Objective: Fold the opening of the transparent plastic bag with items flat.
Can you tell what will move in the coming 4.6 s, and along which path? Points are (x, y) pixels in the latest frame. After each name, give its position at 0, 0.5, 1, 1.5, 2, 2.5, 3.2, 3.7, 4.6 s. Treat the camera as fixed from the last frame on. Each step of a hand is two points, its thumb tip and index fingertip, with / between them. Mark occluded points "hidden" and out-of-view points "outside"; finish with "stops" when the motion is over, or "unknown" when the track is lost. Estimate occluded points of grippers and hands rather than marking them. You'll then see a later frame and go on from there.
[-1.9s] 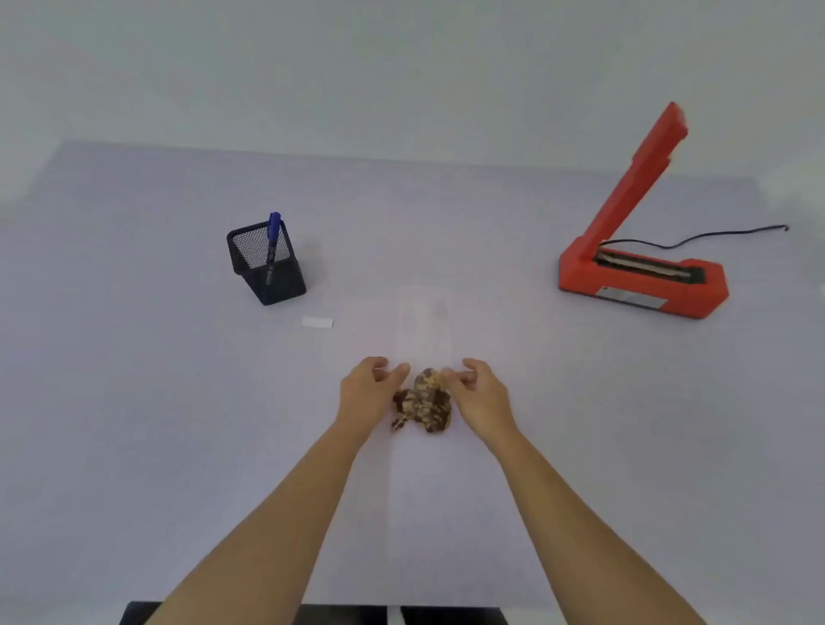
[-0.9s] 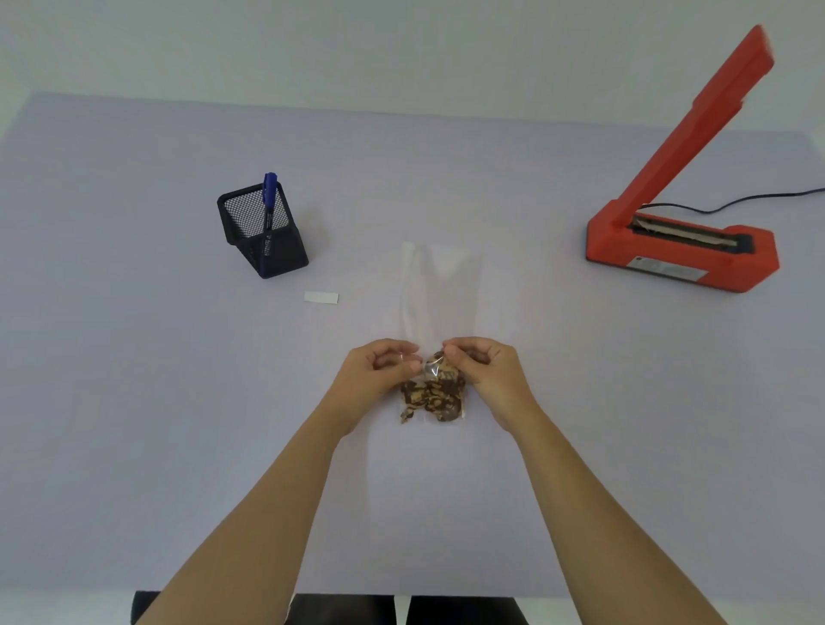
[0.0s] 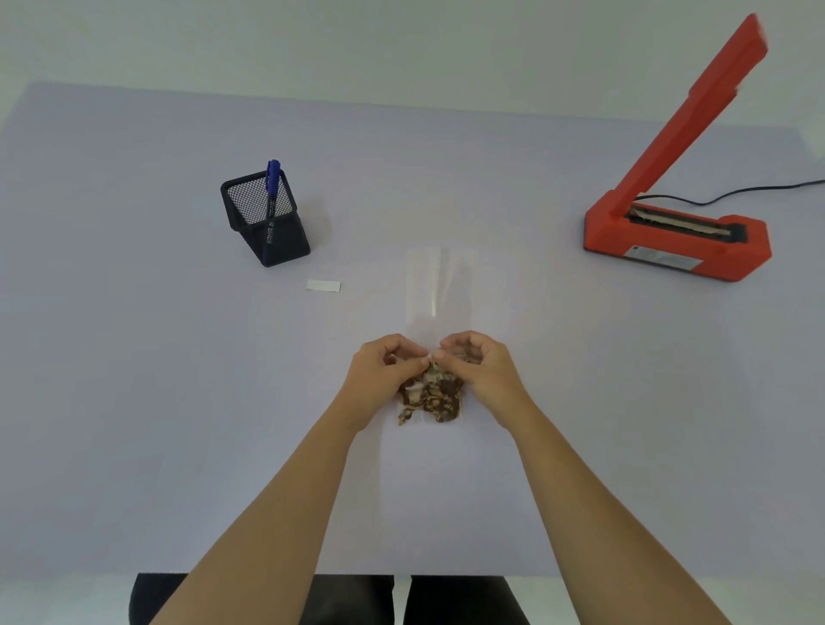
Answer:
left hand: (427, 359)/(425, 360) (421, 360)/(423, 353) (418, 351)/(419, 348) (414, 357)/(418, 345) (421, 342)/(420, 349) (421, 348)/(430, 330) (430, 352)/(436, 280) (429, 349)/(430, 338) (430, 353)/(429, 283)
right hand: (433, 356)/(442, 347) (438, 357)/(440, 350) (458, 354)/(465, 347) (454, 358)/(457, 344) (458, 348)/(449, 348) (455, 351)/(449, 332) (453, 350)/(457, 280) (457, 351)/(444, 338) (451, 350)/(454, 285)

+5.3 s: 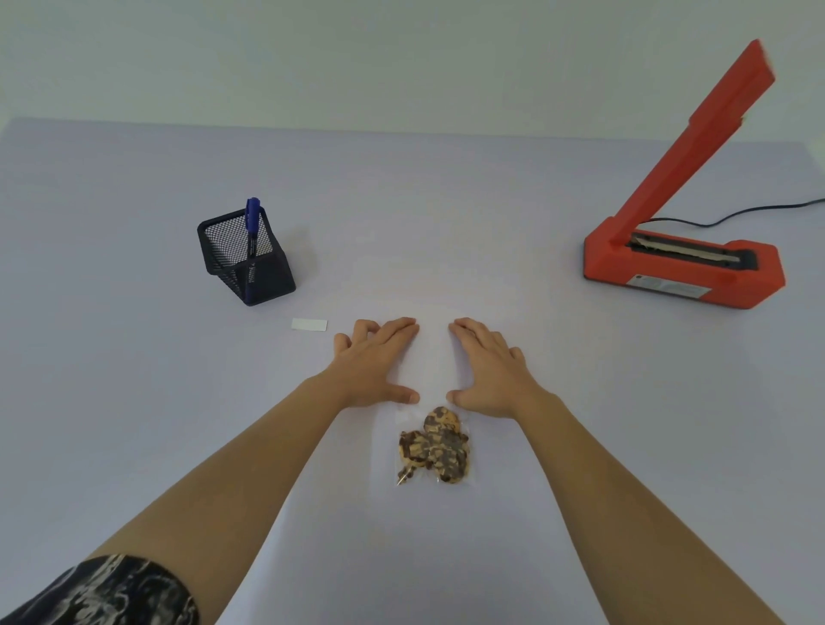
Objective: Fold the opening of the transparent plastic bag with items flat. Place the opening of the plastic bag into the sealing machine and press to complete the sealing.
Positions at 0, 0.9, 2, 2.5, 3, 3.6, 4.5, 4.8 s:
clear plastic bag with brown dried pieces: (433, 407) (444, 403) (444, 403) (444, 403) (444, 403) (526, 407) (666, 399) (665, 398)
red heat sealing machine: (681, 263) (681, 263) (669, 324) (667, 331) stops
left hand: (423, 394)/(417, 319) (476, 345)/(456, 284) (612, 315)/(607, 273) (487, 314)/(465, 274) (418, 349)/(383, 342) (512, 359)/(517, 364) (649, 349)/(641, 377) (647, 348)/(644, 378)
right hand: (449, 391)/(452, 319) (521, 324)/(550, 284) (715, 392)/(779, 359) (579, 369)/(587, 330) (460, 352)/(459, 318) (574, 351)/(572, 353) outside (806, 148)/(766, 106)

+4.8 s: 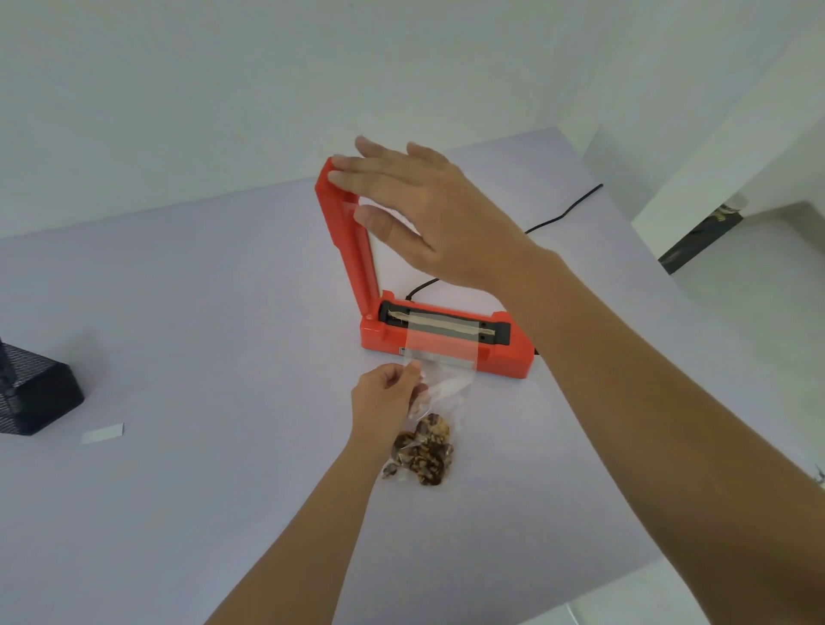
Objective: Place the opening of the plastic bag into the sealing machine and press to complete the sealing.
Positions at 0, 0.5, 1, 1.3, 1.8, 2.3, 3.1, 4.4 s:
right hand: (365, 202)/(340, 167) (443, 218)/(448, 222) (511, 290)/(500, 277) (511, 308)/(505, 283) (504, 304)/(511, 273) (507, 304)/(509, 278) (507, 306)/(508, 280) (405, 237)/(432, 141)

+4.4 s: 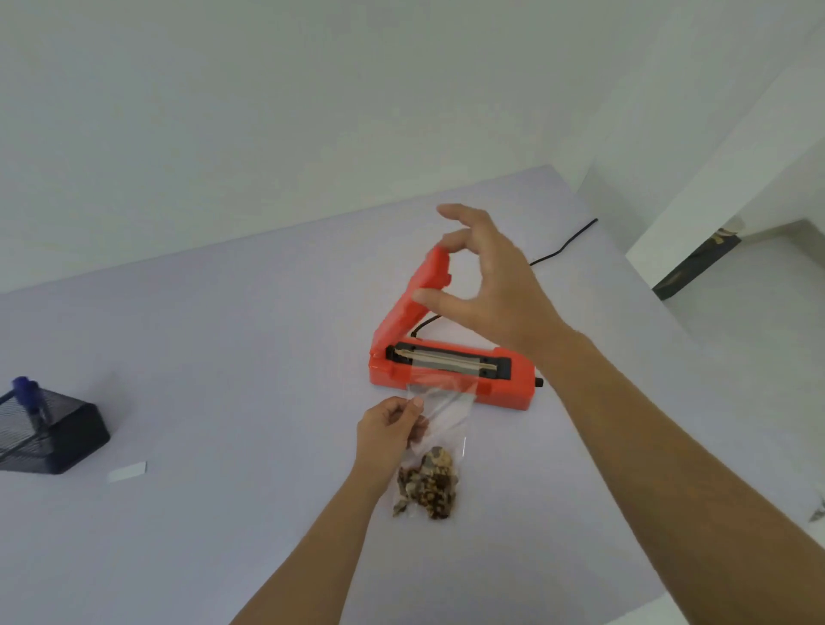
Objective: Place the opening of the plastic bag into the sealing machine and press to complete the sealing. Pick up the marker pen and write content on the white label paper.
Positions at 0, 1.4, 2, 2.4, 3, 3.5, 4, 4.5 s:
clear plastic bag with brown dried pieces: (437, 441) (467, 416) (396, 446) (338, 489) (264, 522) stops
blue marker pen: (35, 410) (35, 410) (35, 410) (35, 410) (35, 410) (35, 410) outside (18, 317)
left hand: (419, 399)/(423, 420) (436, 371)/(442, 374) (348, 412)/(356, 415) (275, 443)/(286, 449) (132, 471)/(127, 464) outside outside outside
right hand: (414, 295)/(436, 210) (484, 398)/(512, 333) (456, 483)/(453, 436) (374, 513)/(378, 507) (249, 484)/(250, 468) (9, 393)/(23, 372) outside outside

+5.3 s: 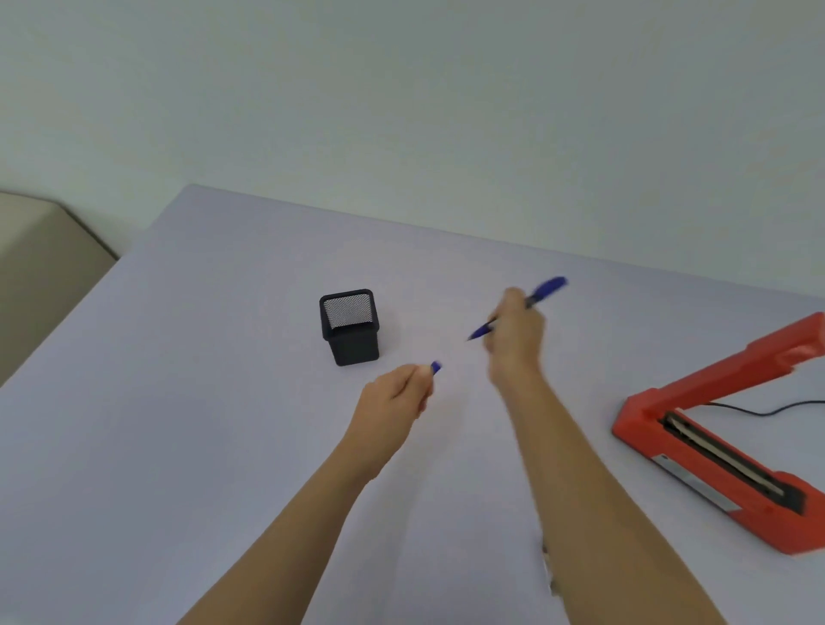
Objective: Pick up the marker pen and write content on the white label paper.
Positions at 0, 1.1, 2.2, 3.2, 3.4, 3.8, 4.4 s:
blue marker pen: (518, 308) (448, 401) (434, 429) (433, 435) stops
small blue pen cap: (436, 367) (312, 415) stops
small white label paper: hidden (386, 390) (389, 421) stops
left hand: (416, 380)/(421, 414) (362, 404)/(368, 400) (380, 424)/(382, 420) stops
right hand: (509, 292)/(499, 312) (412, 377)/(419, 398) (400, 404)/(407, 428) (399, 404)/(401, 426) stops

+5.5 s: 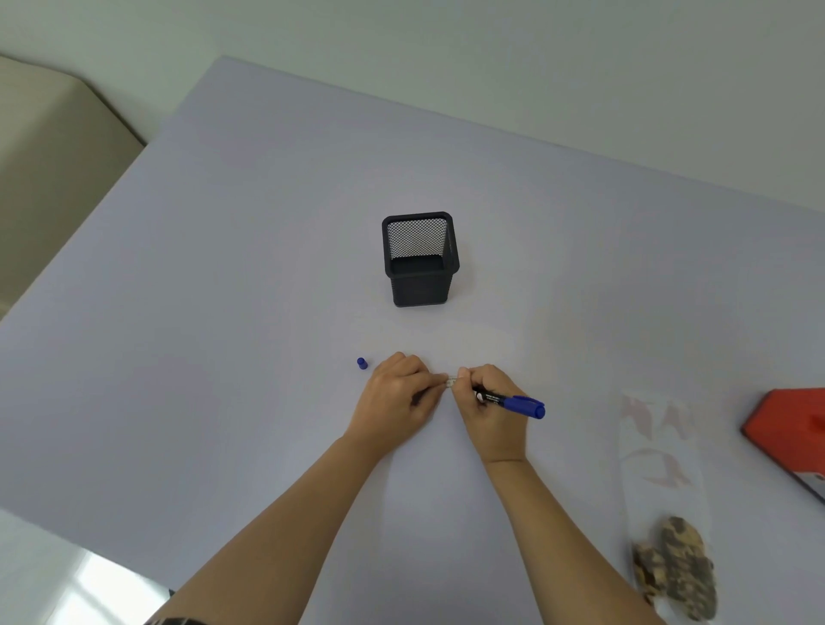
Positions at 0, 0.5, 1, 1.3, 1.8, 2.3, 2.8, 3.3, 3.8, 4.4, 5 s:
blue marker pen: (500, 399) (500, 402) (498, 401) (506, 399) (500, 398) (500, 402) (504, 400) (504, 400) (509, 397) (579, 396) (596, 408)
left hand: (439, 377)/(443, 375) (438, 377)/(442, 375) (439, 378)/(443, 375) (438, 378)/(442, 375) (438, 377)/(442, 375) (440, 377)/(443, 374) (439, 378)/(444, 375) (439, 378)/(443, 375) (439, 378)/(442, 375) (437, 378)/(442, 377) (367, 377)/(372, 366)
right hand: (466, 369)/(469, 395) (466, 368)/(470, 393) (469, 368)/(471, 394) (472, 367)/(472, 394) (466, 370)/(471, 399) (465, 369)/(464, 390) (468, 367)/(472, 396) (470, 367)/(472, 394) (475, 367)/(476, 393) (539, 356)/(534, 382) (563, 347)/(553, 388)

